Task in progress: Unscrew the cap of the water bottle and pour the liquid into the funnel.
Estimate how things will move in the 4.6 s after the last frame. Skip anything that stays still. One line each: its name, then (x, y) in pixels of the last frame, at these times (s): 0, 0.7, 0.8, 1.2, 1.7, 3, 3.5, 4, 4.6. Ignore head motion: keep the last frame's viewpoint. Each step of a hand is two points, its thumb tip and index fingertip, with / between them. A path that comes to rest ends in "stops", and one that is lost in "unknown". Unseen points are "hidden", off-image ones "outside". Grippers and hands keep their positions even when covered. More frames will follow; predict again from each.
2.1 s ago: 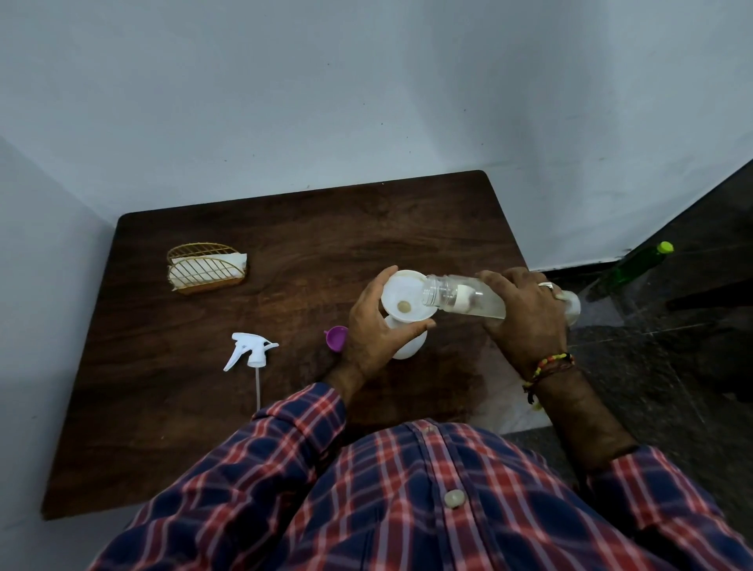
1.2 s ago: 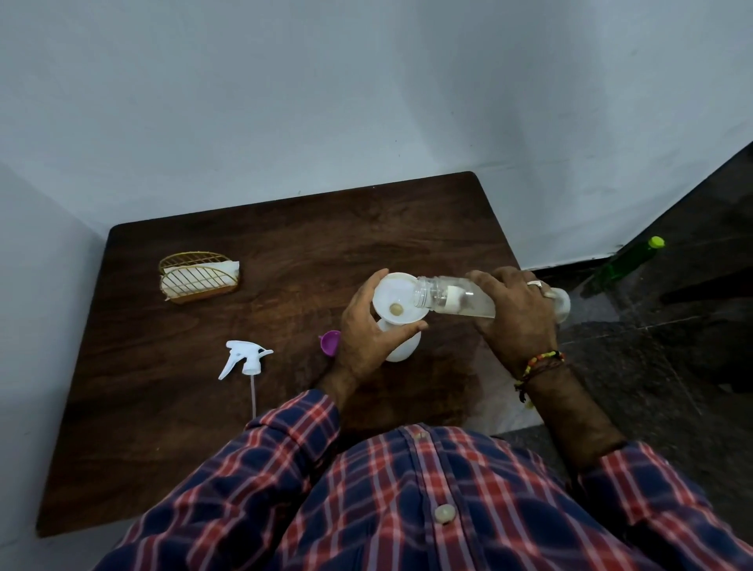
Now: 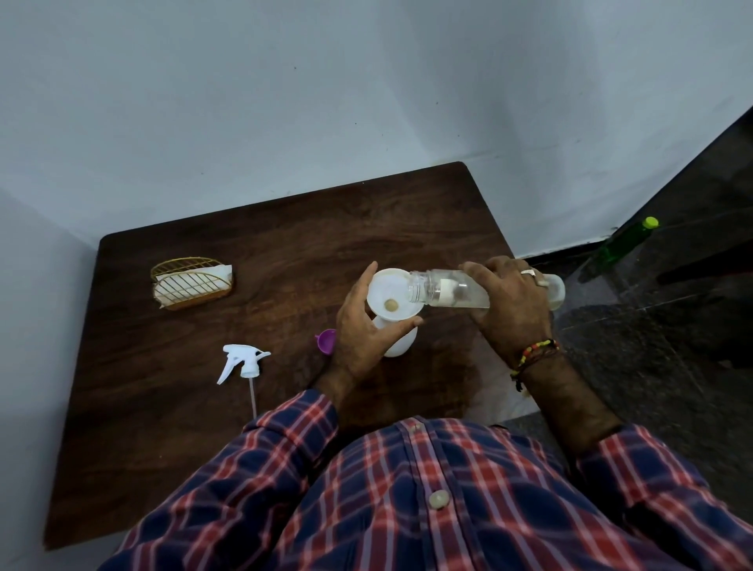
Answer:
clear water bottle: (485, 290) (485, 289) (485, 288) (485, 288) (485, 287) (486, 284) (485, 279) stops
left hand: (418, 319)/(374, 265) (418, 318)/(376, 267) (418, 318)/(378, 267) (418, 318)/(377, 269) (417, 318)/(377, 269) (416, 314)/(378, 266) (415, 308)/(379, 259) stops
right hand: (470, 307)/(468, 268) (471, 308)/(467, 267) (471, 308)/(467, 267) (469, 306)/(467, 266) (471, 305)/(466, 266) (468, 301)/(468, 263) (470, 296)/(467, 257) (466, 293)/(465, 254) (463, 294)/(465, 253)

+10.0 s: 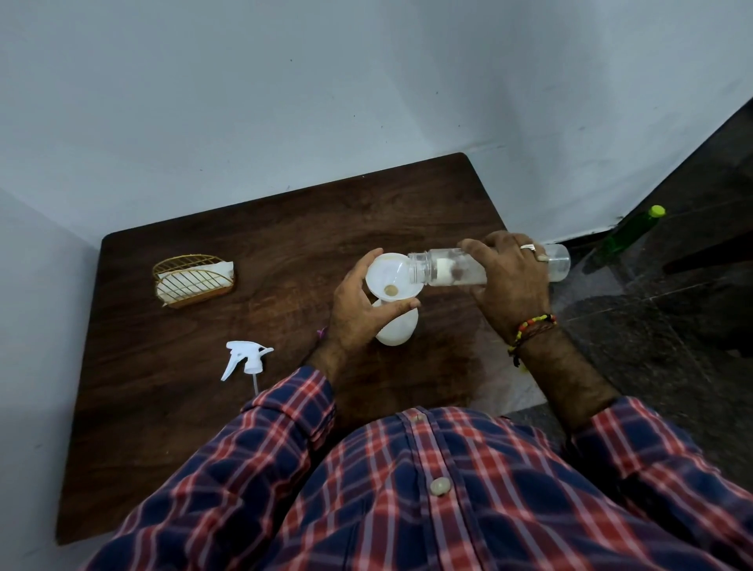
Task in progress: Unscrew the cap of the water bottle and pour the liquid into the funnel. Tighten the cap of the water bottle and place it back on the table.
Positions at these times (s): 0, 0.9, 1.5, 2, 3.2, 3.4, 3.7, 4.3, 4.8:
clear water bottle: (487, 266) (485, 264) (484, 265) (461, 277) (467, 241) (434, 213) (359, 215) (329, 208) (323, 241)
purple bottle cap: (322, 333) (322, 333) (322, 333) (322, 333) (322, 333) (322, 333) (310, 337) (263, 271) (39, 69)
left hand: (416, 303)/(380, 253) (416, 302)/(380, 253) (415, 303)/(379, 255) (416, 306)/(378, 254) (331, 301)/(318, 285) (322, 314)/(313, 300) (343, 344)/(321, 309) (322, 273)/(300, 262) (202, 140)/(206, 135)
right hand: (468, 286)/(467, 245) (468, 283)/(466, 244) (467, 285)/(467, 245) (449, 298)/(462, 256) (435, 248)/(475, 223) (403, 224)/(443, 200) (331, 235)/(369, 205) (298, 226)/(339, 195) (293, 265)/(328, 218)

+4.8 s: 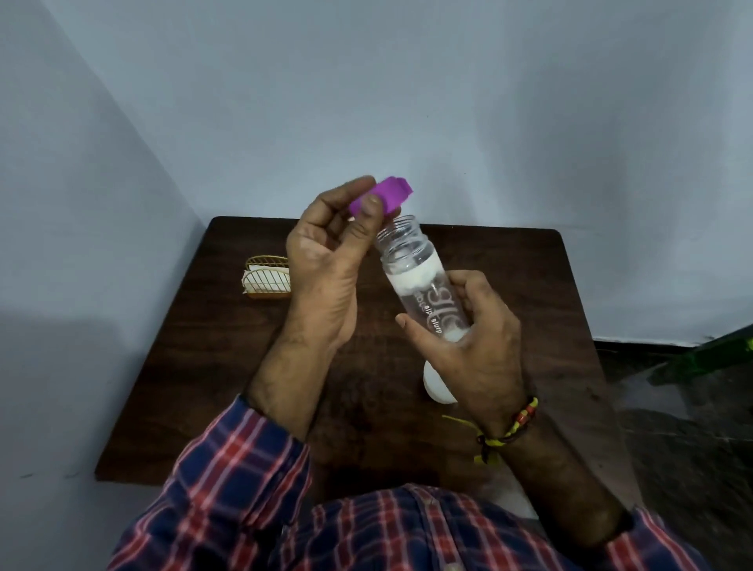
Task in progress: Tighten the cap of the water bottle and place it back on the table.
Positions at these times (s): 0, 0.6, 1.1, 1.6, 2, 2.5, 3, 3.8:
clear water bottle: (432, 300) (459, 311) (459, 310) (442, 307) (450, 281) (456, 273) (446, 307) (421, 300)
purple bottle cap: (382, 197) (444, 226) (436, 218) (425, 184) (385, 185) (396, 170) (415, 156) (389, 170)
left hand: (375, 199)/(368, 187) (400, 225)/(399, 203) (432, 211)/(418, 194) (426, 190)/(413, 170) (425, 168)/(376, 187) (412, 166)/(382, 172) (394, 159)/(388, 155) (369, 183)/(373, 168)
right hand: (399, 316)/(440, 280) (412, 310)/(450, 275) (411, 309)/(453, 272) (404, 302)/(423, 260) (408, 289)/(460, 236) (413, 280)/(467, 232) (434, 281)/(421, 252) (433, 266)/(398, 254)

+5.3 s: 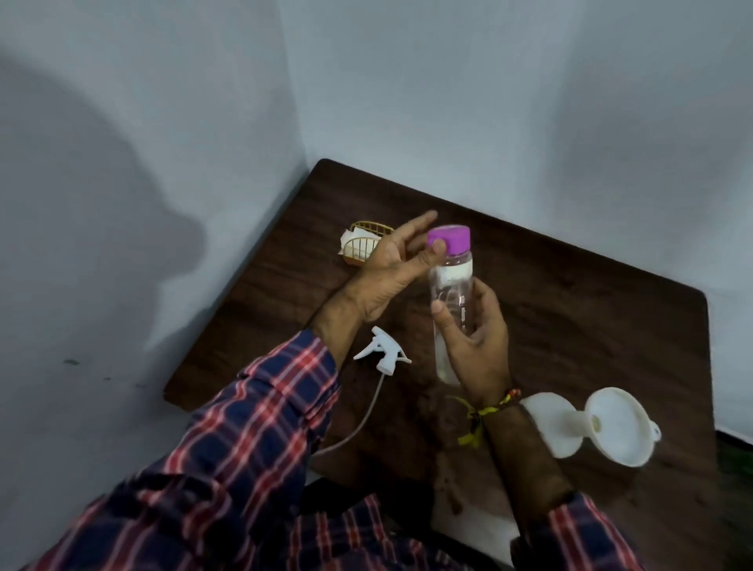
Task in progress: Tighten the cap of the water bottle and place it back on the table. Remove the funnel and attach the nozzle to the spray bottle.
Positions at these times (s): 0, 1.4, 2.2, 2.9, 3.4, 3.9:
clear water bottle: (452, 308) (419, 171) stops
purple bottle cap: (449, 240) (428, 135) stops
left hand: (444, 244)/(437, 224) (377, 317)/(325, 272) (338, 326)/(321, 288) (323, 373)/(310, 332) (391, 323)/(383, 300) (645, 496)/(628, 370)
right hand: (434, 304)/(459, 277) (403, 177)/(430, 169) (407, 346)/(420, 347) (389, 351)/(399, 352) (436, 363)/(454, 347) (529, 459)/(538, 436)

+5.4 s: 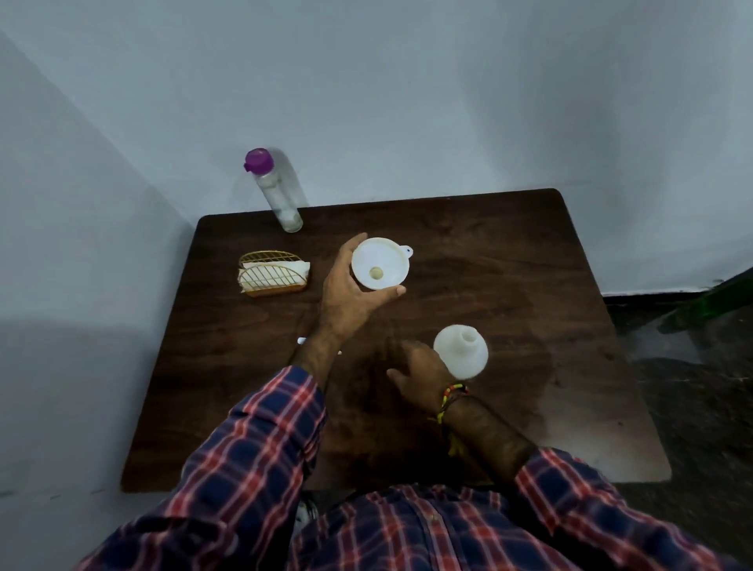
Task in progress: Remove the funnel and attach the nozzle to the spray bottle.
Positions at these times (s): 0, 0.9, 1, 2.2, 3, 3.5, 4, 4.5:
white funnel: (380, 264) (347, 207) (349, 204) (353, 217) stops
white spray nozzle with tube: (304, 343) (304, 343) (304, 343) (304, 343) (304, 343) (313, 345) (359, 219) (560, 161)
left hand: (405, 290)/(366, 240) (363, 226)/(336, 192) (365, 221)/(338, 190) (357, 242)/(371, 223) (247, 386)/(239, 362) (271, 403)/(251, 375) (320, 375)/(301, 345) (478, 372)/(450, 307)
right hand: (388, 372)/(394, 353) (371, 346)/(402, 296) (370, 347)/(402, 296) (369, 348)/(402, 298) (356, 342)/(391, 305) (321, 357)/(331, 345) (360, 245)/(378, 215) (582, 179)/(605, 155)

